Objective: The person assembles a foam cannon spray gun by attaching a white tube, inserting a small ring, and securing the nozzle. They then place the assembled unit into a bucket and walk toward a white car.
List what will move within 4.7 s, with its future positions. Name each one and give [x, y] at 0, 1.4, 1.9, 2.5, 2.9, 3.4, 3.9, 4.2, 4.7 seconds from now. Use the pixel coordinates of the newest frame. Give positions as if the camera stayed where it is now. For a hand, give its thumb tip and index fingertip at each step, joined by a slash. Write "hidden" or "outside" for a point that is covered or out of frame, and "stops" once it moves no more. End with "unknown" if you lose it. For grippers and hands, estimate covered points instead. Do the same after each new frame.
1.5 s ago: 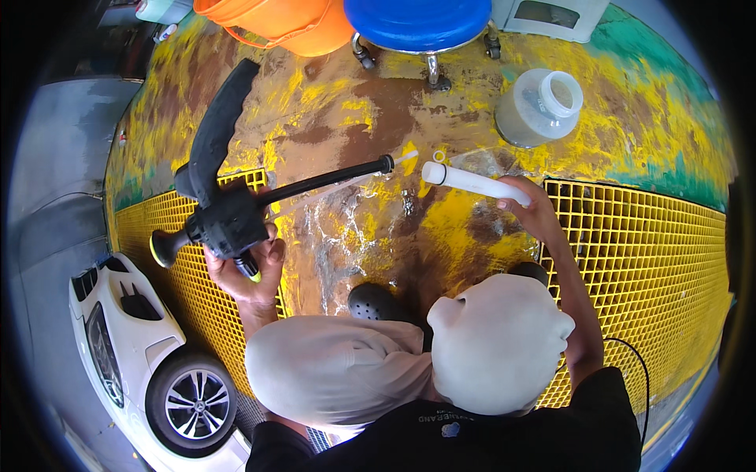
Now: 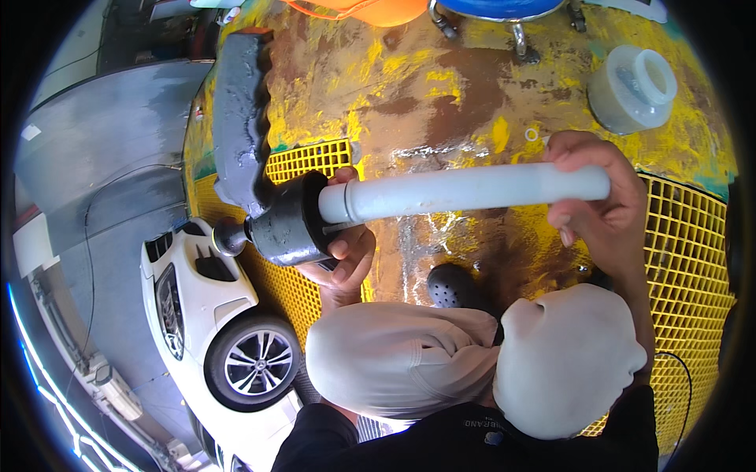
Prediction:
white plastic pump tube: [467, 189] [444, 178] [441, 183] [448, 176] [452, 180] [448, 177] [448, 179] [448, 173] [442, 167]
left hand: [295, 216]/[332, 173] [280, 209]/[326, 170] [282, 209]/[325, 174] [288, 212]/[319, 184] [292, 207]/[323, 184] [300, 215]/[316, 190] [290, 209]/[310, 191] [290, 210]/[312, 190] [297, 211]/[327, 181]
right hand: [549, 217]/[562, 166] [526, 236]/[542, 101] [535, 233]/[541, 137] [540, 230]/[552, 133] [544, 188]/[552, 120] [541, 203]/[550, 124] [535, 203]/[546, 129] [526, 207]/[533, 136] [509, 196]/[515, 134]

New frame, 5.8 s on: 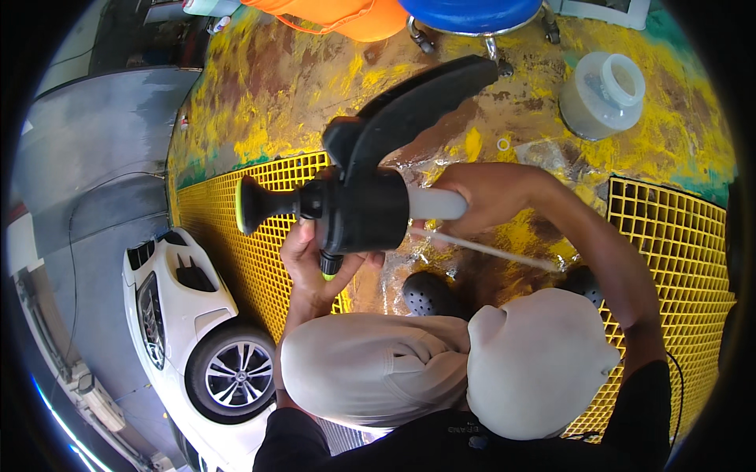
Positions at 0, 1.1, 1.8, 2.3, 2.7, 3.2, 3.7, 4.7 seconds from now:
black pump sprayer head with green knob: [360, 209] [395, 174] [368, 148] [365, 119] [332, 137] [335, 136] [311, 145] [691, 153]
white plastic pump tube: [443, 204] [455, 179] [483, 135] [466, 138] [450, 142] [432, 147] [477, 132] [568, 109]
left hand: [284, 222]/[353, 195] [331, 172]/[384, 168] [325, 157]/[381, 144] [330, 130]/[382, 108] [297, 149]/[350, 130] [289, 140]/[339, 140] [268, 157]/[310, 133] outside
right hand: [448, 243]/[437, 233] [440, 215]/[420, 197] [457, 156]/[445, 134] [445, 113]/[443, 92] [431, 123]/[423, 111] [402, 160]/[399, 144] [405, 139]/[384, 103] [650, 168]/[670, 172]

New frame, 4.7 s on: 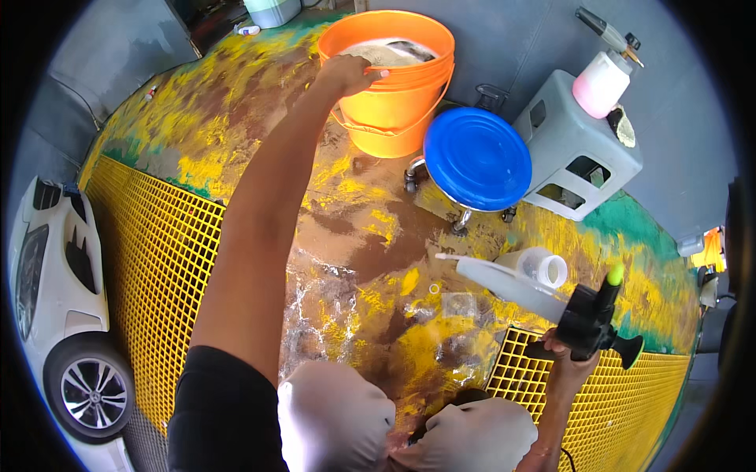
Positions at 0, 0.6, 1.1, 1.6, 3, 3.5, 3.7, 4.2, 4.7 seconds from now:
black pump sprayer head with green knob: [586, 322] outside [380, 51] [362, 31] [633, 237] [560, 266] stops
white plastic pump tube: [510, 286] [388, 28] [380, 73] [362, 60] [580, 261] hidden hidden hidden hidden
left hand: [391, 77]/[364, 70] [394, 84]/[382, 85] [394, 94]/[389, 96] [386, 97]/[389, 101] [530, 246]/[541, 214] [550, 258]/[559, 246] [553, 248]/[560, 244] [513, 202]/[505, 186] [515, 229]/[507, 222]
right hand: [554, 330]/[566, 332] [426, 11]/[443, 24] [380, 56]/[390, 64] [375, 39]/[381, 40] [637, 268]/[634, 265] [572, 290]/[578, 264] [578, 280]/[581, 245] [564, 271]/[567, 248] [567, 260]/[579, 252]

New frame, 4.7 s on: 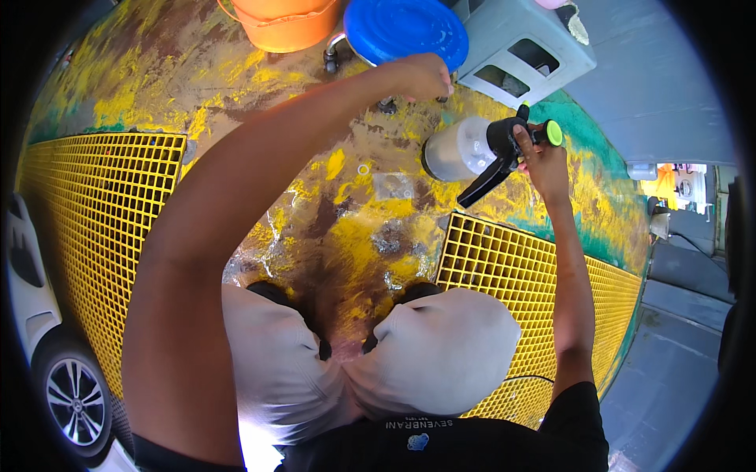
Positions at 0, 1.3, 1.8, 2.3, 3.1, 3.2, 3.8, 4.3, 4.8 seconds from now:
left hand: [452, 95]/[442, 90] [487, 121]/[495, 101] [506, 189]/[489, 173] [463, 202]/[455, 190] [452, 74]/[444, 64] [450, 74]/[441, 66] [424, 37]/[416, 41] [417, 53]/[413, 53] [420, 48]/[417, 49]
right hand: [515, 133]/[527, 130] [497, 159]/[508, 124] [531, 152]/[519, 105] [516, 172]/[509, 124] [523, 157]/[523, 112] [517, 155]/[524, 122] [558, 126]/[546, 104] [546, 130]/[527, 105] [544, 247]/[526, 249]

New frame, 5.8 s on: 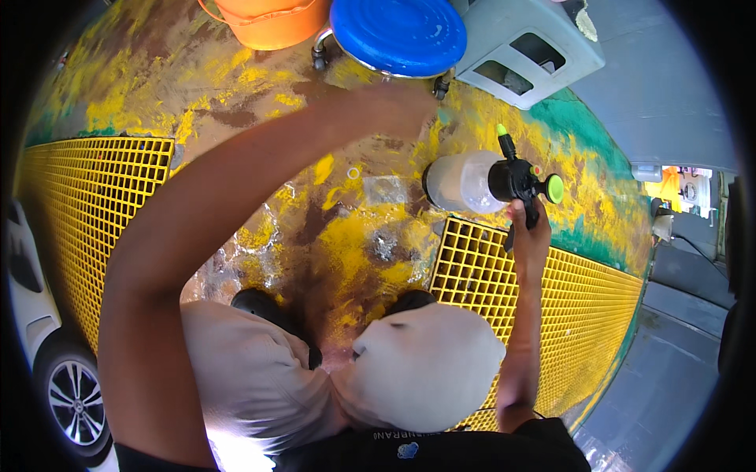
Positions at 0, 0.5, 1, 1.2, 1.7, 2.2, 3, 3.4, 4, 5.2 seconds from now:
black pump sprayer head with green knob: [513, 181] [499, 175] [469, 124] [394, 123] [316, 252] [303, 285] [304, 294] [313, 297] [304, 310] [264, 296]
translucent plastic sprayer bottle: [463, 182] [452, 171] [417, 154] [326, 158] [250, 248] [252, 279] [266, 292] [273, 296] [268, 314] [242, 299]
left hand: [410, 127]/[411, 110] outside outside outside outside outside outside outside outside [255, 89]/[252, 50]
right hand: [513, 204]/[522, 197] [492, 192]/[498, 193] [448, 149]/[470, 132] [381, 135]/[393, 136] [303, 267]/[305, 267] [299, 296]/[311, 291] [299, 296]/[324, 288] [312, 302]/[321, 307] [306, 319]/[316, 314] [251, 323]/[262, 320]

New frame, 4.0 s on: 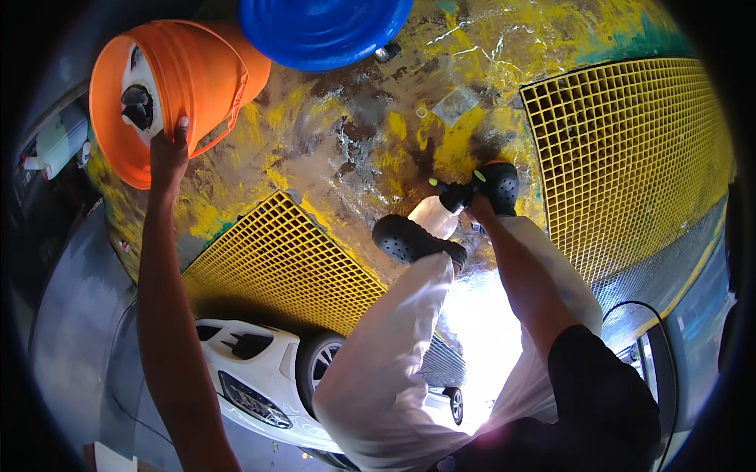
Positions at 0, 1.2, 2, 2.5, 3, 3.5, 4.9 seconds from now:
black pump sprayer head with green knob: [456, 196] [426, 227] [342, 440] outside outside outside outside
translucent plastic sprayer bottle: [432, 218] [414, 241] [402, 380] [350, 417] [365, 411] [371, 432] outside
left hand: [186, 115]/[178, 119] [319, 184]/[281, 165] outside outside outside outside outside
right hand: [461, 207]/[465, 197] [427, 256]/[432, 246] [365, 418]/[377, 403] [330, 452]/[333, 442] [347, 457]/[350, 445] [352, 471]/[355, 465] outside

